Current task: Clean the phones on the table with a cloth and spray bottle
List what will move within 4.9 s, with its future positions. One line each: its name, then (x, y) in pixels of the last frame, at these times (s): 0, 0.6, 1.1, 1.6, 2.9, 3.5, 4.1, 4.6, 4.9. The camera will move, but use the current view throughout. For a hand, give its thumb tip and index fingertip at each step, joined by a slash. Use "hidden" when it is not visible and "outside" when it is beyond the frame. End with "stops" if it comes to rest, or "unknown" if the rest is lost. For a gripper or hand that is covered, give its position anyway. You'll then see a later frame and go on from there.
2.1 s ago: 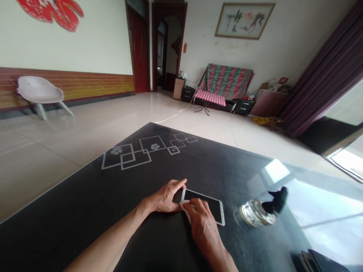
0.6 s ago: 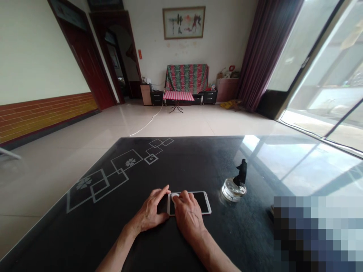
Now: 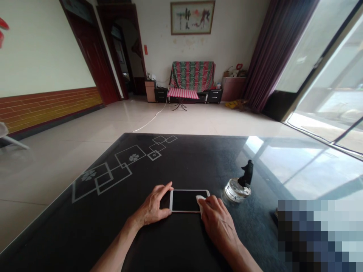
small white cloth: (200, 200) (177, 199) (202, 195) (173, 194) (192, 188) (174, 199) (193, 188) (184, 194) (176, 199)
right hand: (205, 208)/(197, 200) (181, 209)/(176, 207) (205, 201)/(200, 198) (176, 203)/(172, 200) (196, 192)/(191, 187) (178, 204)/(173, 203) (198, 191)/(193, 187) (188, 196)/(183, 192) (180, 200)/(176, 200)

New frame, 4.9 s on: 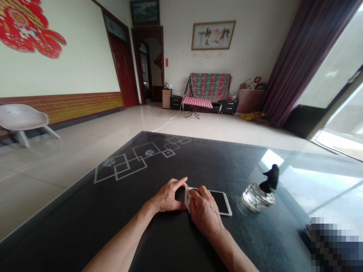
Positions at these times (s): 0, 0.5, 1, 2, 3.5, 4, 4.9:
small white cloth: (189, 196) (207, 198) (205, 193) (219, 194) (193, 186) (195, 183) (207, 189)
right hand: (193, 197)/(189, 197) (212, 199)/(206, 197) (209, 195)/(204, 193) (222, 195)/(218, 191) (197, 190)/(193, 189) (199, 188)/(194, 185) (211, 191)/(208, 191)

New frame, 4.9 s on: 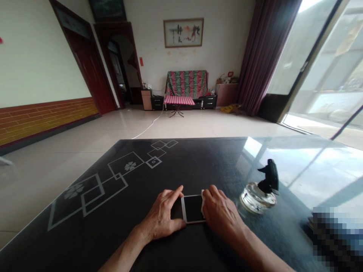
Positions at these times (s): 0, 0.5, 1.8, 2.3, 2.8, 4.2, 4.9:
small white cloth: (203, 199) (191, 203) (202, 208) (209, 204) (215, 200) (189, 204) (212, 195)
right hand: (208, 202)/(205, 202) (195, 207)/(189, 205) (207, 214)/(200, 208) (214, 209)/(208, 205) (219, 205)/(212, 201) (196, 219)/(186, 209) (217, 201)/(213, 192)

